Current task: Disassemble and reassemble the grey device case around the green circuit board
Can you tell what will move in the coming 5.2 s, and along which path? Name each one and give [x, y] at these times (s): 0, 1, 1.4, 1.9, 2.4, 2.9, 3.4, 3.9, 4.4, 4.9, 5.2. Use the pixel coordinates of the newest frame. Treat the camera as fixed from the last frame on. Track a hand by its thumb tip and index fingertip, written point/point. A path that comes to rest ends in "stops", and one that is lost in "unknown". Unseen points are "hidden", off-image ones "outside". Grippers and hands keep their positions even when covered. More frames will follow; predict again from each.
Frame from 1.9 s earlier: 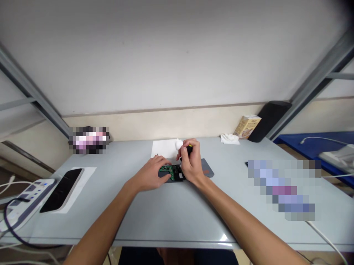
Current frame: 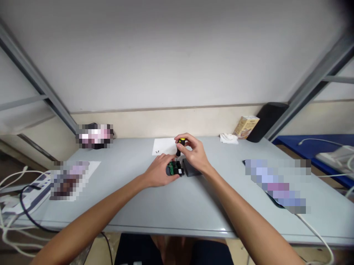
left hand: [177, 176]/[177, 161] [176, 177]/[175, 160] [176, 176]/[174, 168] [176, 176]/[174, 170] [177, 176]/[175, 170] [177, 176]/[174, 171] [177, 176]/[173, 170] [156, 159]/[161, 157] [173, 173]/[178, 161] [159, 162]/[166, 161] [171, 168]/[175, 163]
right hand: [176, 144]/[174, 141] [176, 145]/[177, 141] [179, 146]/[178, 142] [183, 148]/[180, 145] [181, 147]/[178, 141] [179, 147]/[178, 141] [179, 148]/[180, 133] [181, 140]/[183, 140] [182, 139]/[184, 143] [173, 146]/[175, 149] [184, 137]/[185, 140]

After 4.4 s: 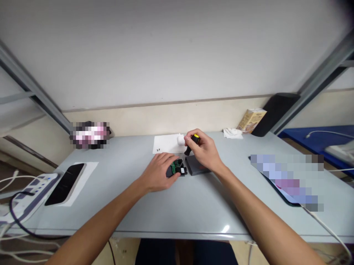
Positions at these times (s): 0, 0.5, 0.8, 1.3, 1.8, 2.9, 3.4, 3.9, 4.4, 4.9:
black and yellow screwdriver: [191, 146] [181, 151] [191, 146] [189, 146] [186, 147] [186, 145] stops
left hand: [176, 172]/[181, 159] [161, 160]/[168, 159] [174, 167]/[177, 161] [177, 173]/[180, 162] [177, 173]/[177, 168] stops
right hand: [185, 136]/[187, 140] [176, 143]/[178, 146] [187, 133]/[189, 137] [183, 138]/[184, 140] [188, 137]/[186, 141] [190, 135]/[184, 136] [188, 139]/[187, 139] [191, 135]/[189, 137] [191, 135]/[186, 133] [190, 136]/[185, 135]

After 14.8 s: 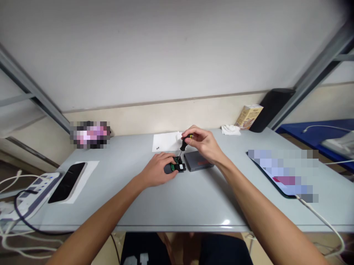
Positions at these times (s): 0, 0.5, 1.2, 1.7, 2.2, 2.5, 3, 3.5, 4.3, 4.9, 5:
black and yellow screwdriver: [185, 143] [184, 141] [185, 141] [187, 143] [186, 141] [185, 140] [185, 140] [185, 141] [186, 140] [197, 131] [200, 130]
left hand: [176, 171]/[175, 168] [176, 171]/[176, 168] [176, 171]/[175, 167] [176, 171]/[175, 166] [176, 171]/[176, 166] [176, 171]/[176, 166] [176, 171]/[174, 164] [176, 171]/[175, 162] [177, 171]/[176, 162] [171, 142]/[169, 145] [173, 139]/[170, 141]
right hand: [184, 139]/[182, 135] [185, 138]/[182, 133] [185, 137]/[183, 134] [185, 137]/[185, 135] [186, 136]/[183, 133] [185, 138]/[183, 132] [181, 140]/[183, 134] [181, 141]/[182, 134] [181, 141]/[183, 134] [196, 127]/[203, 121] [198, 126]/[205, 121]

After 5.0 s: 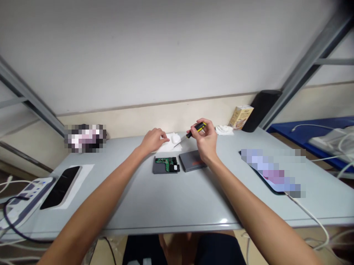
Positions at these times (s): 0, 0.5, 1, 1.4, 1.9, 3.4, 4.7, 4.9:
black and yellow screwdriver: [193, 132] [178, 150] [185, 149] [180, 166] [188, 136] [193, 132] [191, 148] [189, 148]
green circuit board: [169, 163] [168, 164] [173, 151] [170, 177] stops
left hand: [168, 141]/[165, 143] [161, 162]/[162, 154] [155, 175]/[156, 157] [151, 171]/[151, 155] [153, 171]/[153, 155] [168, 147]/[167, 149] [154, 154]/[158, 156] [153, 156]/[156, 155]
right hand: [191, 128]/[198, 123] [169, 163]/[163, 152] [176, 158]/[171, 149] [177, 187]/[168, 173] [182, 133]/[181, 131] [188, 133]/[185, 133] [180, 152]/[181, 154] [178, 151]/[178, 152]

